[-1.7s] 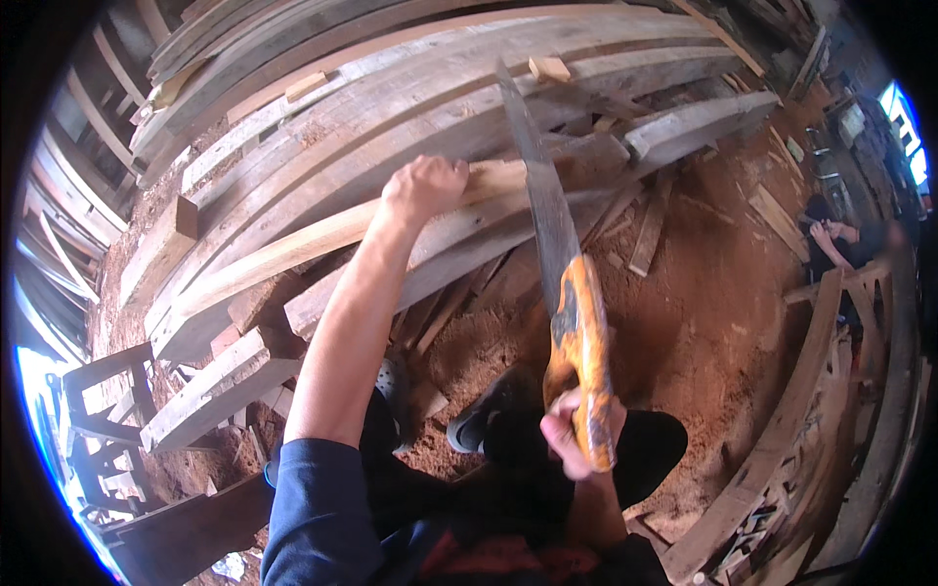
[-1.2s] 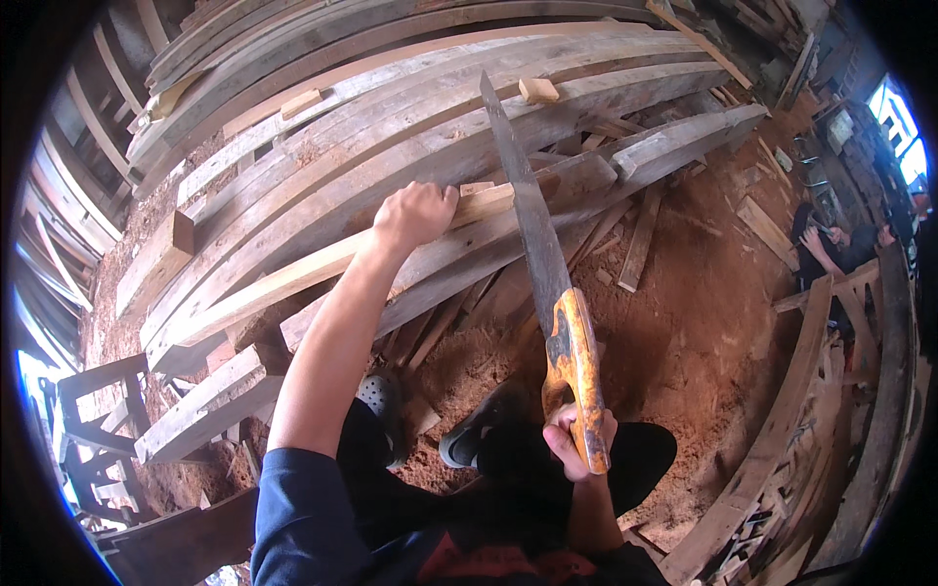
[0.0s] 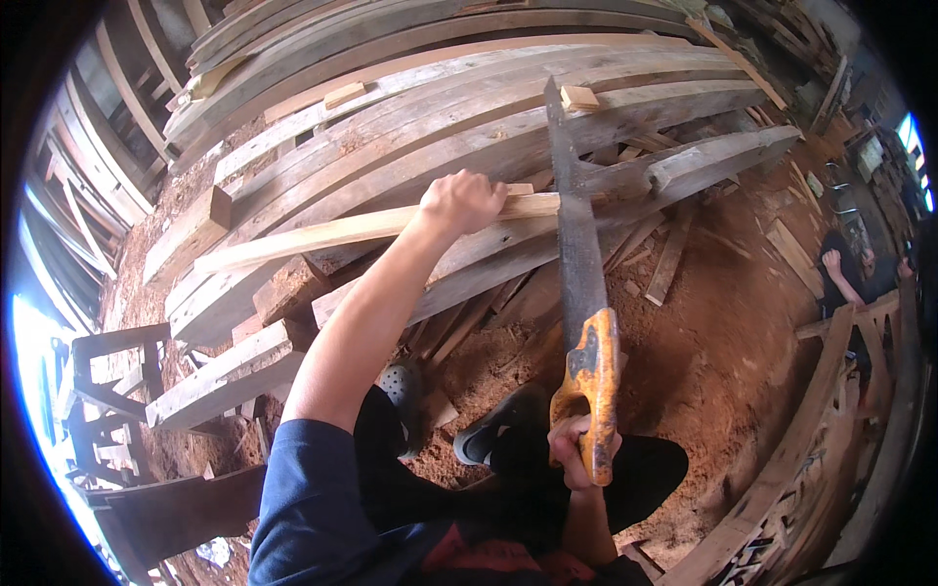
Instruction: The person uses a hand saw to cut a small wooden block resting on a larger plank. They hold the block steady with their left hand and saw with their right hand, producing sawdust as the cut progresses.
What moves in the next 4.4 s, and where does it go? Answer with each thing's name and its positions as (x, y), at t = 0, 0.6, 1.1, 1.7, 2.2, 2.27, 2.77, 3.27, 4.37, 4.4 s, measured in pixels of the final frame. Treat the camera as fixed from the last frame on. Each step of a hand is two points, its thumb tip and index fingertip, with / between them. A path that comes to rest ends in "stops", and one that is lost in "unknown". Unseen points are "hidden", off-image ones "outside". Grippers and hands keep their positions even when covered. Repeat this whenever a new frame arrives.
hand saw with orange handle: (583, 293) (581, 292) (581, 297) (583, 284) (581, 257) (576, 224) (576, 208) (577, 207) (570, 227) (572, 217)
left hand: (502, 183)/(474, 202) (490, 188)/(487, 185) (501, 183)/(479, 195) (501, 180)/(477, 213) (500, 180)/(475, 214) (502, 179)/(479, 215) (495, 187)/(482, 208) (500, 173)/(479, 196) (491, 200)/(474, 213) (490, 198)/(476, 207)
right hand: (553, 439)/(569, 437) (544, 432)/(562, 439) (546, 436)/(557, 442) (554, 419)/(562, 421) (546, 389)/(559, 392) (539, 345)/(554, 358) (553, 317)/(566, 338) (568, 325)/(578, 334) (554, 343)/(566, 357) (556, 340)/(567, 353)

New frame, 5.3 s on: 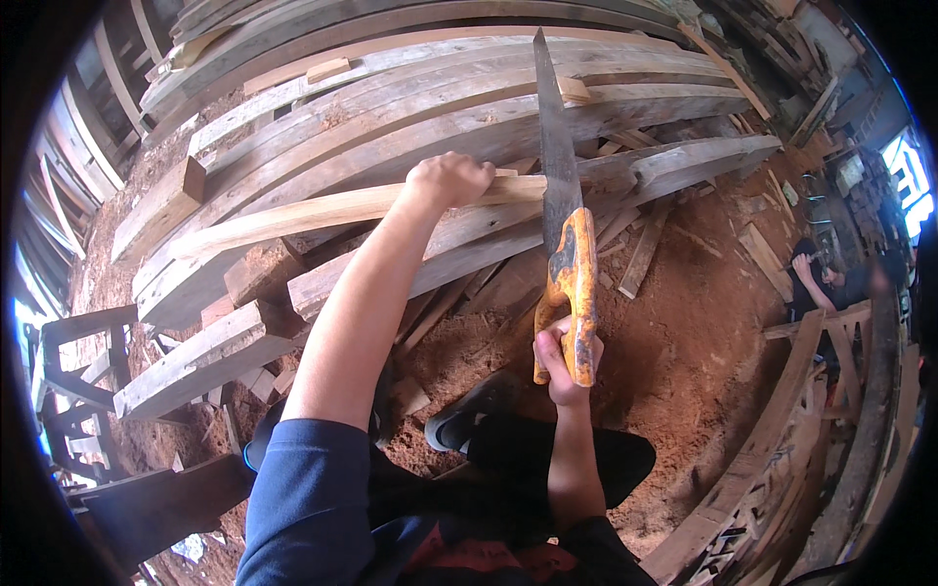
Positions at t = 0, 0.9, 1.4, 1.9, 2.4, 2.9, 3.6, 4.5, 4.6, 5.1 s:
hand saw with orange handle: (564, 211) (567, 210) (570, 210) (567, 215) (570, 254) (570, 270) (571, 226) (580, 248) (583, 251) (566, 260)
long pale wooden plank: (366, 204) (364, 204) (367, 204) (366, 206) (365, 203) (367, 205) (363, 222) (367, 219) (368, 215) (373, 195)
left hand: (473, 177)/(469, 174) (470, 174)/(464, 175) (470, 175)/(465, 175) (473, 176)/(465, 176) (477, 165)/(457, 184) (480, 165)/(460, 184) (478, 164)/(458, 185) (490, 168)/(465, 189) (492, 168)/(464, 189) (480, 175)/(470, 179)
right hand: (539, 334)/(552, 344) (557, 327)/(566, 336) (555, 332)/(563, 339) (542, 343)/(556, 346) (553, 380)/(558, 387) (546, 410)/(555, 411) (559, 354)/(565, 365) (570, 394)/(573, 397) (581, 396)/(584, 393) (527, 399)/(539, 404)

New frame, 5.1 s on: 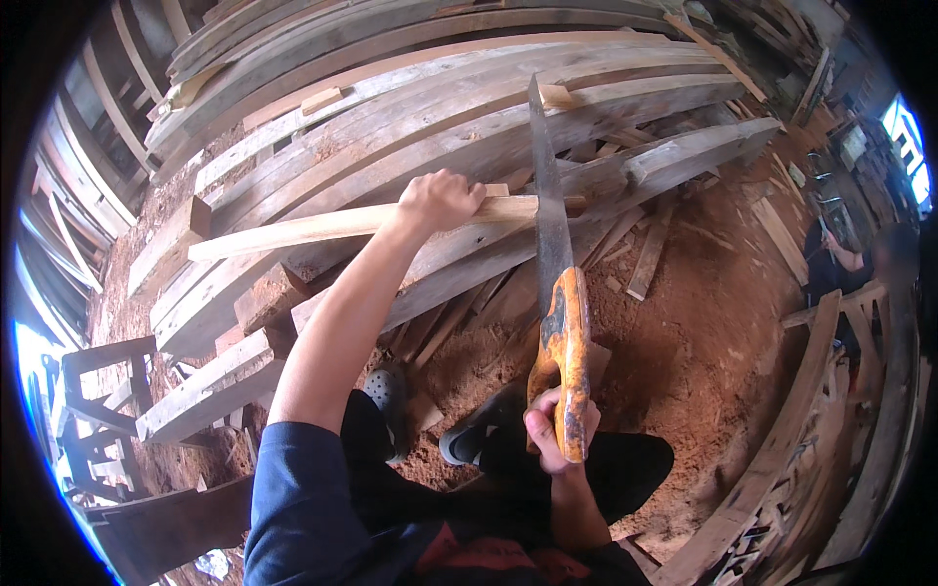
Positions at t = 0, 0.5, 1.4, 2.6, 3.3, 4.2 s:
hand saw with orange handle: (555, 270) (558, 272) (558, 281) (554, 242) (564, 277) (560, 261)
left hand: (472, 191)/(464, 196) (469, 200)/(465, 198) (473, 197)/(443, 209) (501, 205)/(439, 224) stops
right hand: (523, 409)/(536, 414) (522, 419)/(537, 422) (530, 419)/(538, 423) (527, 368)/(540, 380) (532, 395)/(544, 400) (528, 389)/(544, 389)

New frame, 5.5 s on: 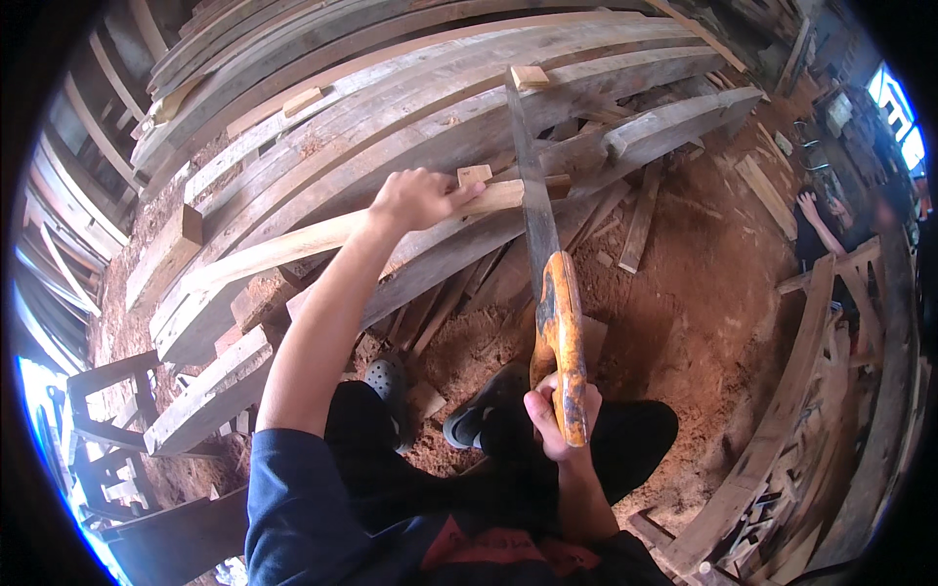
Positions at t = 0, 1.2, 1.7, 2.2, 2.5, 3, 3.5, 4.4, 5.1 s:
hand saw with orange handle: (545, 256) (547, 255) (538, 205) (540, 224) (540, 203) (535, 194) (538, 199) (533, 196) (549, 227)
left hand: (489, 191)/(434, 203) (500, 204)/(468, 182) stops
right hand: (522, 394)/(539, 403) (531, 391)/(542, 394) (537, 321)/(543, 330) (528, 351)/(537, 358) (533, 331)/(539, 347) (525, 317)/(534, 327) (524, 321)/(530, 331) (527, 322)/(533, 331) (552, 353)/(562, 361)

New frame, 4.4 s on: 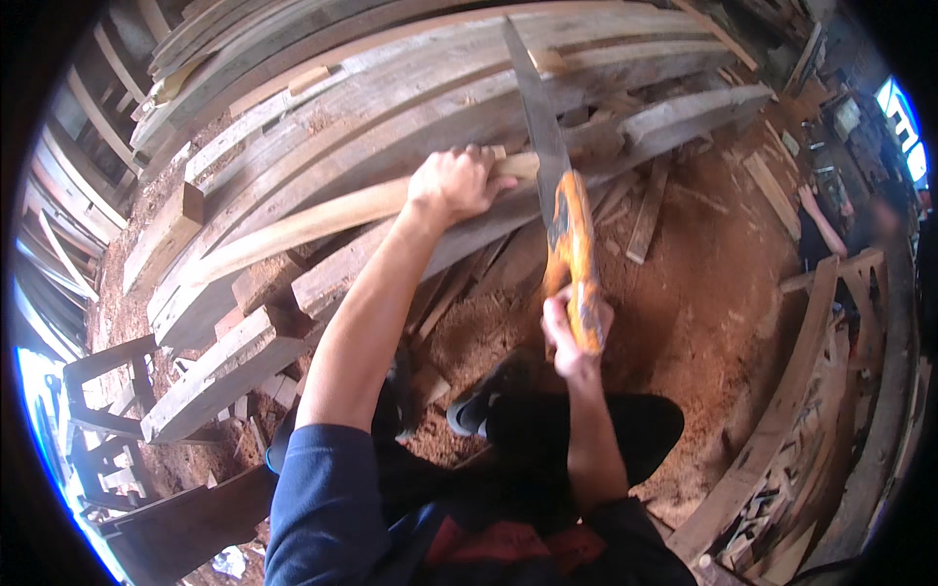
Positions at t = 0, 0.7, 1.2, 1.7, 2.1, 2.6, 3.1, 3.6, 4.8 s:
hand saw with orange handle: (555, 185) (572, 217) (573, 226) (569, 213) (571, 221) (569, 224) (581, 216) (713, 251) (657, 272)
left hand: (514, 186)/(480, 168) (517, 179)/(482, 162) (521, 182)/(487, 164) (522, 187)/(491, 166) (522, 185)/(491, 164) (520, 185)/(487, 166) (520, 181)/(485, 163) (518, 175)/(478, 170) (491, 183)/(471, 164)
right hand: (544, 312)/(549, 322) (571, 344)/(579, 354) (566, 355)/(569, 363) (563, 330)/(565, 336) (557, 352)/(561, 357) (549, 357)/(555, 361) (567, 354)/(575, 359) (687, 392)/(683, 385) (633, 409)/(637, 400)

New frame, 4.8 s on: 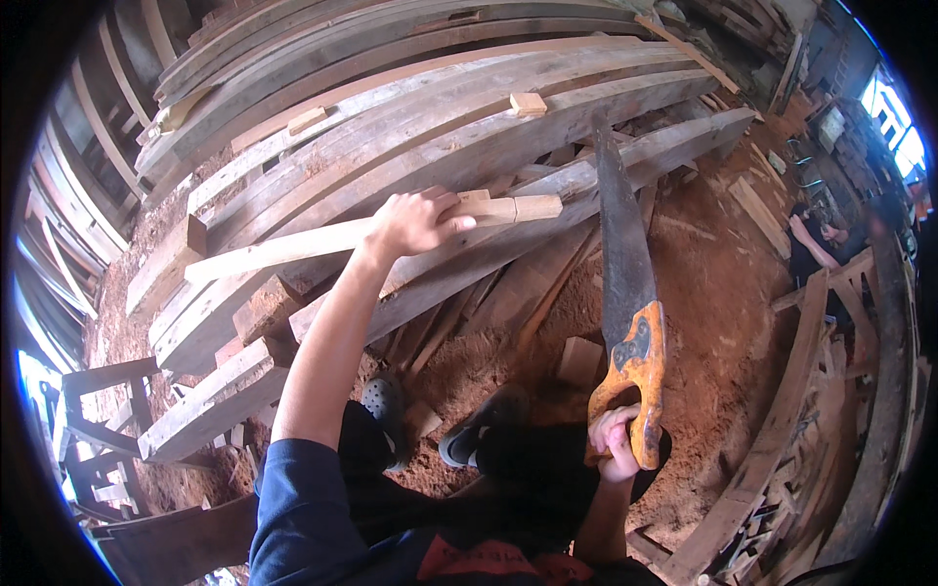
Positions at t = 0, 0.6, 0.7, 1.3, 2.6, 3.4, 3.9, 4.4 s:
hand saw with orange handle: (630, 297) (601, 300) (601, 298) (554, 276) (547, 263) (548, 269) (538, 258) (526, 210)
left hand: (471, 222)/(453, 204) (477, 244)/(459, 212) (477, 243)/(458, 210) (474, 219)/(449, 191) (478, 216)/(451, 192) (497, 213)/(464, 196) stops
right hand: (613, 430)/(617, 421) (588, 450)/(595, 435) (586, 448)/(593, 434) (548, 419)/(562, 409) (553, 392)/(557, 397) (550, 401)/(554, 410) (531, 375)/(538, 386) (528, 320)/(535, 332)

